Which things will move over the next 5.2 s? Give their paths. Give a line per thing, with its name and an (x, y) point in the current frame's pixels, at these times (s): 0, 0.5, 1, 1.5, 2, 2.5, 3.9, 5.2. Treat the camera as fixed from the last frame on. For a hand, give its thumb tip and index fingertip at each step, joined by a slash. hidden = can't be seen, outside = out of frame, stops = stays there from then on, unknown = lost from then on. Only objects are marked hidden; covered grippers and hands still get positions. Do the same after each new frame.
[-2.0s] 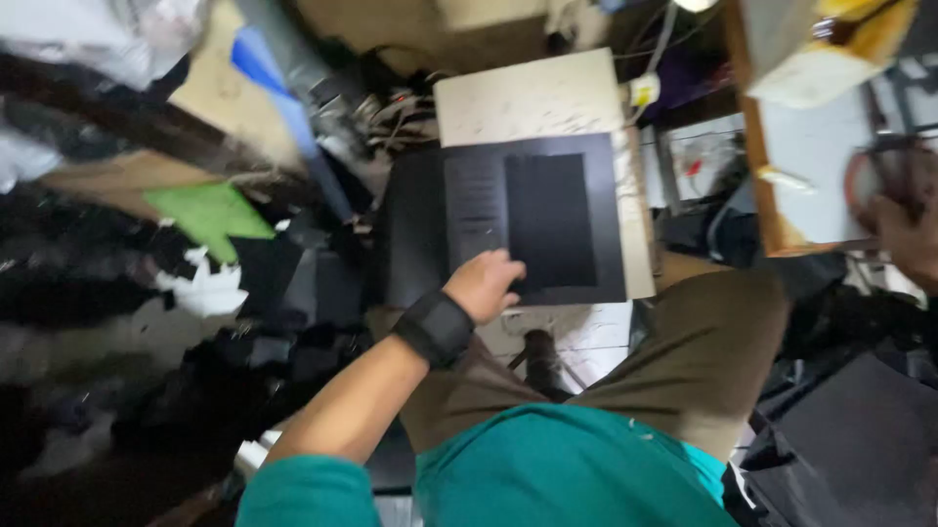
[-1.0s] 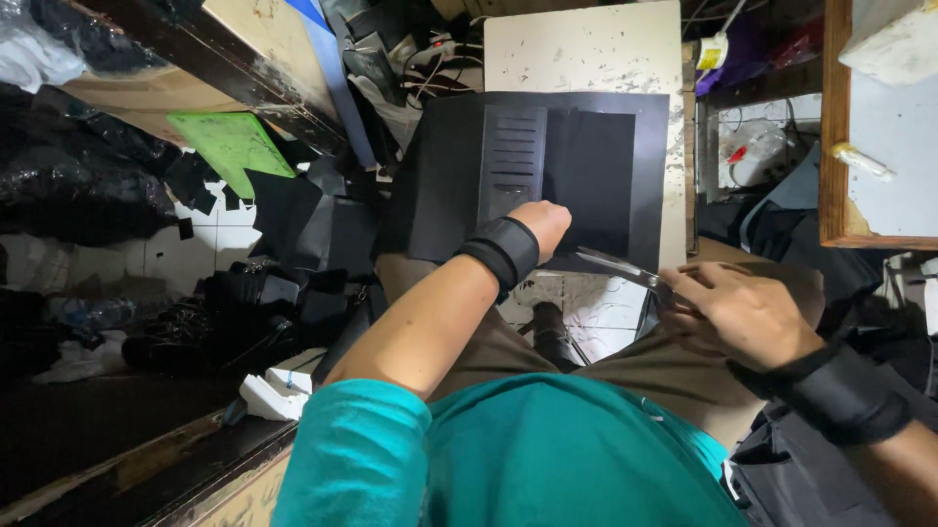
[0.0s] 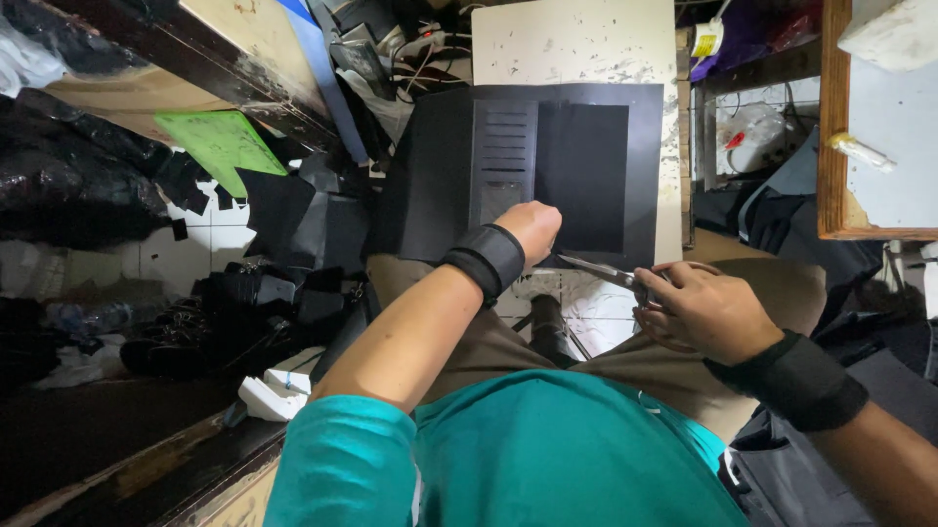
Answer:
scissors with red-brown handles: (630, 281) (624, 280) (620, 277) (654, 264) (657, 276) (640, 276) (638, 92) (659, 94)
left hand: (541, 245)/(538, 246) (547, 245)/(538, 248) (548, 250)/(542, 245) (552, 236)/(560, 233) (557, 236)/(563, 246) (570, 240)/(563, 242) (575, 84)/(581, 91) (586, 113)/(584, 106)
right hand: (643, 313)/(641, 276) (637, 314)/(630, 273) (634, 312)/(623, 266) (670, 307)/(667, 262) (670, 311)/(666, 270) (647, 315)/(642, 271) (634, 177)/(642, 128) (649, 183)/(657, 135)

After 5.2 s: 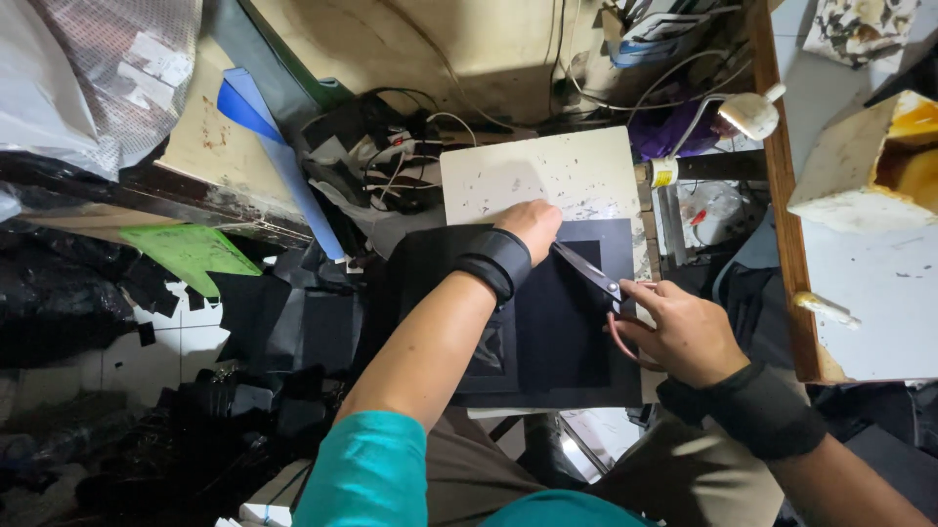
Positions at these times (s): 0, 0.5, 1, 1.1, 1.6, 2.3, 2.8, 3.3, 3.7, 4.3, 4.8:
scissors with red-brown handles: (614, 290) (607, 287) (690, 328) (752, 357) (921, 309) (920, 290) stops
black leather cover with card slots: (514, 313) (514, 313) (514, 313) (514, 313) (502, 327) (495, 334) (503, 317) stops
left hand: (551, 237)/(548, 230) (553, 237)/(544, 235) (510, 222)/(519, 222) (496, 233)/(491, 235) (481, 316)/(470, 308) (441, 343)/(427, 336) (425, 421)/(392, 345) (435, 448)/(408, 348) (438, 437)/(410, 345) stops
right hand: (616, 328)/(619, 282) (604, 322)/(606, 278) (689, 366)/(693, 315) (746, 391)/(755, 341) (895, 347)/outside (831, 323)/(854, 312) (624, 318)/(618, 289) (616, 305)/(618, 300) (619, 298)/(623, 300) (620, 296)/(620, 292) (617, 267)/(620, 241)

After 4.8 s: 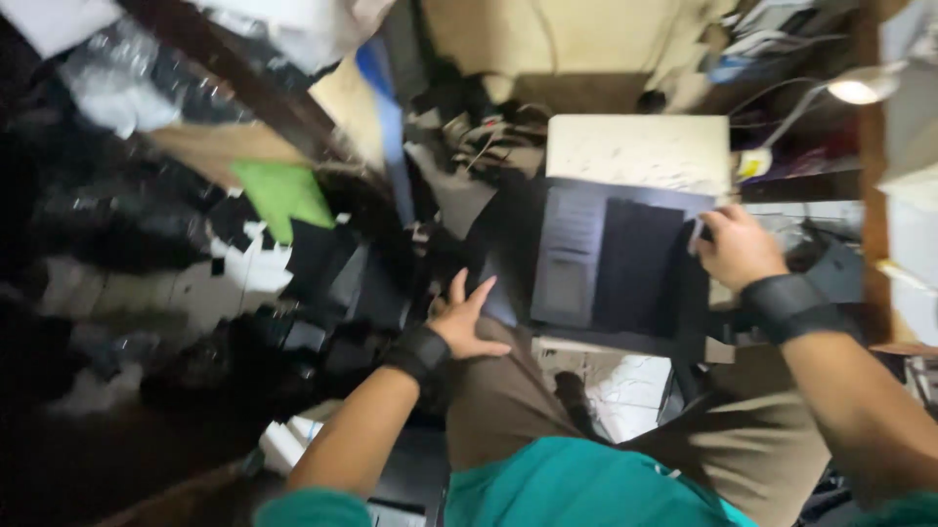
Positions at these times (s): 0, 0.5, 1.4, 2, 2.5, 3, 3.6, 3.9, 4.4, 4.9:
black leather cover with card slots: (591, 259) (594, 266) (612, 263) (603, 257) (603, 257) (603, 257) (603, 257) (603, 257) (606, 253) (589, 257)
left hand: (505, 353)/(491, 279) (515, 283)/(505, 253) (650, 192)/(643, 195) (624, 211)/(626, 194) (634, 205)/(631, 199) (576, 286)/(612, 252) (592, 313)/(598, 304) (600, 327)/(593, 324) (625, 255)/(603, 262) (636, 271)/(619, 270)
right hand: (695, 243)/(701, 221) (673, 251)/(675, 222) (676, 275)/(678, 240) (681, 305)/(682, 277) (680, 312)/(683, 285) (670, 325)/(669, 299) (664, 316)/(663, 298) (666, 314)/(665, 298) (628, 315)/(628, 296) (727, 328)/(720, 315)

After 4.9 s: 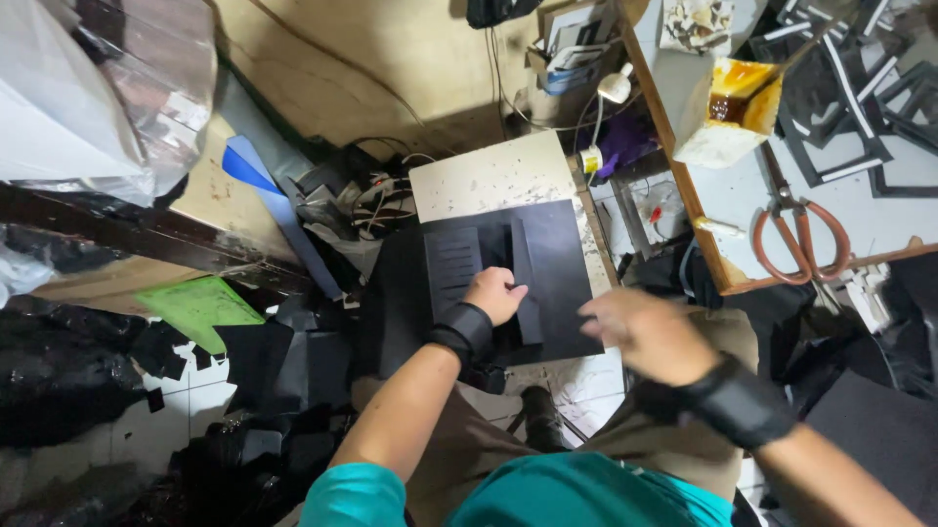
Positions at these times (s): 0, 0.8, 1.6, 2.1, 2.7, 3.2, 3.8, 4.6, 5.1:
small white glue applicator: (720, 228) (705, 225) (690, 92) (713, 95) (573, 208) (554, 211) (554, 230) (561, 321) (589, 335)
left hand: (527, 289)/(513, 292) (509, 292)/(494, 294) (505, 284)/(489, 293) (508, 285)/(494, 293) (525, 282)/(510, 286) (525, 284)/(513, 287) (525, 287)/(514, 289) (521, 285)/(510, 289) (527, 274)/(513, 288)
right hand: (591, 326)/(584, 315) (716, 233)/(721, 219) (714, 92)/(714, 98) (724, 76)/(717, 71) (579, 197)/(574, 197) (551, 203)/(554, 203) (554, 226)/(556, 226) (570, 321)/(564, 320) (592, 325)/(590, 329)

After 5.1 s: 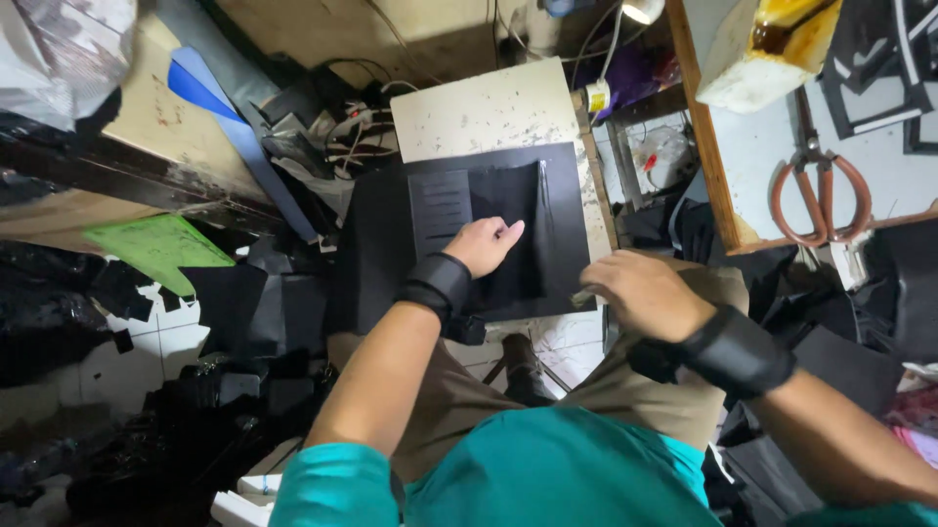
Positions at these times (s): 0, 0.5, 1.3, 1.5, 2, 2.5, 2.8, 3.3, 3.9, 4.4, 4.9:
black leather cover with card slots: (466, 240) (474, 249) (474, 249) (474, 249) (474, 249) (474, 249) (474, 248) (478, 254) (501, 174) (509, 192) (503, 199)
small white glue applicator: (586, 294) (658, 254) (753, 190) stops
left hand: (523, 228)/(507, 242) (547, 267)/(540, 195) (565, 292)/(558, 195) (563, 291)/(552, 209) (556, 291)/(551, 231) (540, 261)/(530, 232) (435, 241)/(411, 215) (438, 243)/(416, 222) (499, 149)/(518, 126) (480, 253)/(486, 225) (472, 283)/(466, 246)
right hand: (592, 285)/(589, 289) (665, 253)/(659, 243) (764, 203)/(761, 189) (764, 202)/(762, 187) (760, 196)/(761, 188) (760, 207)/(769, 182) (641, 246)/(640, 224) (583, 229)/(586, 198) (574, 295)/(569, 272) (589, 249)/(574, 222) (582, 252)/(573, 226)

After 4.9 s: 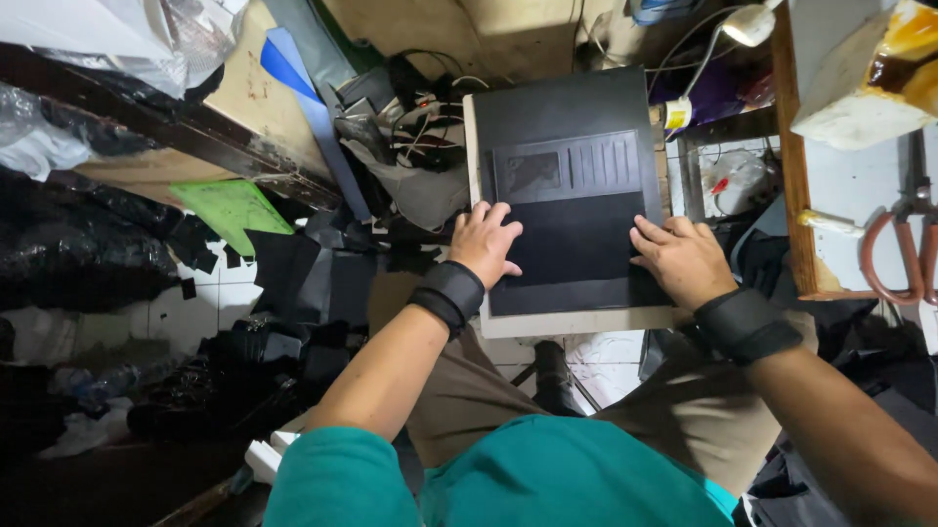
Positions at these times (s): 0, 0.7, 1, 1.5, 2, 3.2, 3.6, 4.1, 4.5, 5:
clear plastic window with black frame: hidden hidden hidden outside outside outside (645, 245) (581, 234) (576, 234) (591, 237)
left hand: (516, 275)/(514, 237) (534, 294)/(549, 261) (549, 302)/(563, 274) (529, 267)/(511, 267) (522, 235)/(493, 251) (597, 263)/(582, 241) (543, 234)/(530, 243) (546, 232)/(543, 224) (558, 238)/(560, 230) (563, 235)/(567, 232)
right hand: (634, 260)/(629, 232) (611, 286)/(593, 264) (625, 291)/(605, 278) (818, 250)/(810, 254) (905, 162)/outside outside (746, 238)/(755, 252) (583, 239)/(576, 229) (569, 229)/(565, 230) (580, 231)/(574, 237)

